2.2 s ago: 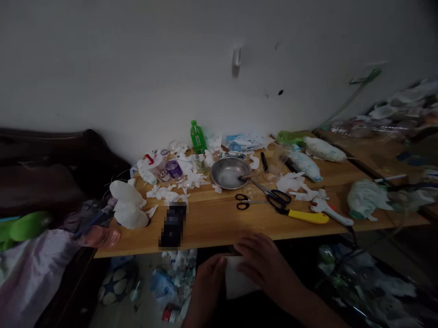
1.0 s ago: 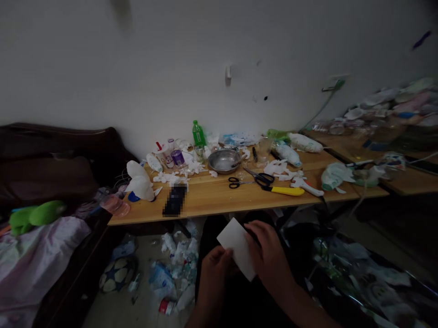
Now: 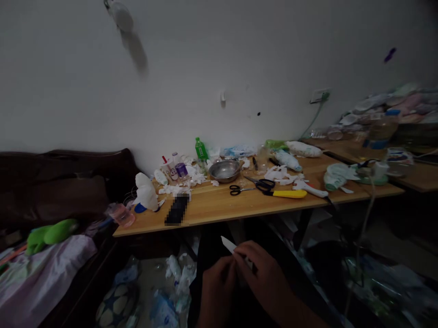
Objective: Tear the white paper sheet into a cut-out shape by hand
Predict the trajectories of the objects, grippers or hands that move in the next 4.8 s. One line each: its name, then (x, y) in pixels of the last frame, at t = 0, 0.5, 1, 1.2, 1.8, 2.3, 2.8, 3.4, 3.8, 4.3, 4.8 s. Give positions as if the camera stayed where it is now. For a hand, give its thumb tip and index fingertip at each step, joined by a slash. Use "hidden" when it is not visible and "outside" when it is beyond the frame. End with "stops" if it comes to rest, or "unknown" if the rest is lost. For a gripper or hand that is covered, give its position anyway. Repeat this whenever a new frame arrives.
white paper sheet: (233, 249) (236, 248) (238, 247) (245, 244) (243, 220) (245, 216) (243, 219) (240, 217) stops
left hand: (236, 264)/(243, 263) (222, 247)/(225, 252) (213, 223)/(215, 225) (227, 222)/(225, 218) (229, 211)/(227, 199) (229, 203)/(227, 200) (226, 208)/(229, 206) (225, 205)/(225, 201) (228, 206)/(225, 202) stops
right hand: (238, 256)/(233, 258) (250, 231)/(248, 237) (247, 217)/(243, 216) (237, 215)/(238, 218) (230, 207)/(228, 203) (233, 200)/(232, 197) (234, 209)/(231, 204) (232, 203)/(231, 198) (229, 207)/(228, 201) (229, 206)/(228, 200) (231, 209)/(230, 204)

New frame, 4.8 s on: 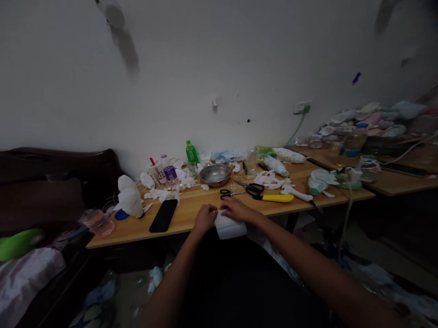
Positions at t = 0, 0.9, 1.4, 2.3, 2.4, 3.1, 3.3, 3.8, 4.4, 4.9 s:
white paper sheet: (230, 225) (223, 231) (228, 247) (231, 246) (232, 246) (230, 244) (234, 245) (234, 245) (234, 270) (238, 279)
left hand: (218, 210)/(216, 210) (193, 241)/(204, 232) (203, 241)/(223, 239) (202, 240)/(221, 228) (202, 240)/(222, 228) (197, 242)/(218, 225) (198, 243)/(218, 226) (202, 243)/(215, 228) (216, 252)/(215, 230) (208, 251)/(209, 230)
right hand: (221, 214)/(221, 209) (224, 224)/(220, 217) (224, 301)/(216, 286) (226, 304)/(217, 277) (226, 308)/(217, 277) (226, 306)/(214, 269) (226, 306)/(217, 263) (224, 302)/(215, 258) (235, 258)/(226, 239) (232, 260)/(217, 247)

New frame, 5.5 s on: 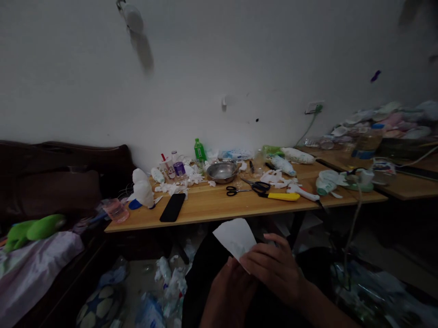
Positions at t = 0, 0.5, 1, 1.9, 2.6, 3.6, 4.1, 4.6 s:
white paper sheet: (236, 240) (224, 258) (225, 256) (232, 253) (233, 255) (237, 255) stops
left hand: (232, 258)/(247, 255) (233, 257)/(233, 261) (232, 252)/(233, 255) (238, 255)/(241, 257) (240, 258)/(240, 260) (240, 257)/(244, 256) (244, 258)/(243, 261) (242, 258)/(243, 263)
right hand: (257, 266)/(241, 263) (257, 278)/(243, 277) (241, 267)/(242, 272) (246, 265)/(249, 275) (250, 263)/(247, 268) (250, 260)/(244, 259) (248, 257)/(243, 256) (249, 255)/(242, 255)

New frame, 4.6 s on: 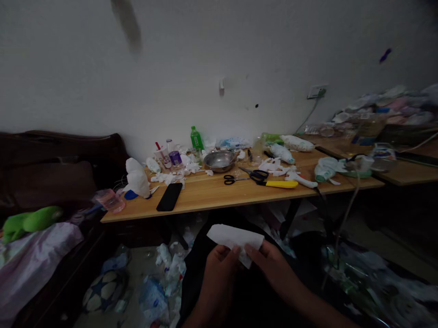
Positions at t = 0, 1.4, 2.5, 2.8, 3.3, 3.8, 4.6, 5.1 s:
white paper sheet: (236, 240) (240, 241) (244, 243) (246, 242) (249, 254) (242, 257) (242, 234) (234, 188)
black smartphone: (170, 197) (170, 197) (170, 197) (170, 197) (170, 197) (170, 197) (170, 195) (183, 195)
left hand: (239, 245)/(240, 250) (245, 250)/(246, 254) (243, 250)/(246, 244) (244, 250)/(246, 243) (245, 250)/(247, 248) (246, 250)/(245, 249) (181, 192)/(166, 186) (191, 188)/(182, 185)
right hand: (246, 242)/(238, 242) (245, 246)/(241, 242) (247, 244)/(240, 242) (246, 246)/(240, 248) (292, 237)/(289, 234) (245, 249)/(245, 254) (247, 217)/(246, 223) (237, 173)/(241, 167)

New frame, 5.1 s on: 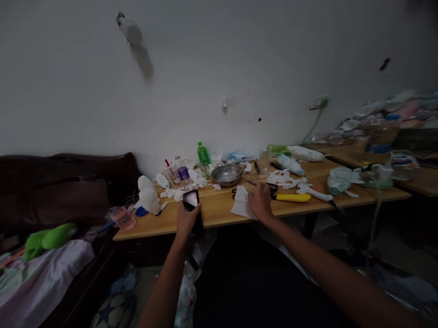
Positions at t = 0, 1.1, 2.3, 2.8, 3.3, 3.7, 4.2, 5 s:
black smartphone: (193, 211) (236, 240) (237, 246) (242, 247) (241, 247) (243, 248) (248, 250) (242, 244)
left hand: (200, 204)/(192, 200) (224, 242)/(235, 235) (232, 260)/(224, 237) (244, 260)/(230, 237) (235, 256)/(229, 239) (243, 282)/(235, 240) (247, 286)/(236, 240) (244, 277)/(222, 232)
right hand: (245, 187)/(249, 181) (239, 237)/(235, 225) (242, 259)/(239, 235) (246, 228)/(242, 217) (250, 241)/(244, 230) (253, 237)/(246, 231) (252, 242)/(248, 220) (246, 272)/(245, 228)

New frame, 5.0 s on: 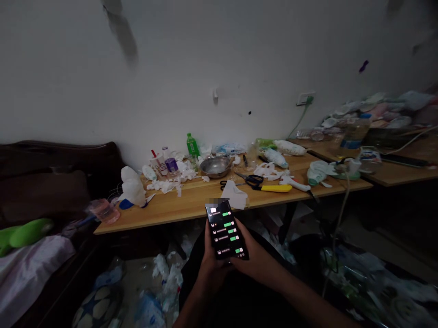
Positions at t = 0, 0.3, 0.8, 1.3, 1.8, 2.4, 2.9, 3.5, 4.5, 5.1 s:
left hand: (227, 262)/(208, 222) (229, 260)/(207, 222) (227, 249)/(207, 223) (216, 238)/(206, 223) (221, 241)/(205, 222) (223, 252)/(208, 223) (227, 262)/(208, 223) (226, 257)/(208, 222) (215, 238)/(208, 222) (216, 241)/(208, 223)
right hand: (230, 257)/(231, 217) (231, 255)/(231, 217) (234, 241)/(229, 223) (235, 240)/(228, 224) (230, 248)/(228, 226) (237, 235)/(230, 227) (234, 251)/(229, 225) (236, 247)/(230, 225) (235, 244)/(231, 228) (235, 237)/(230, 229)

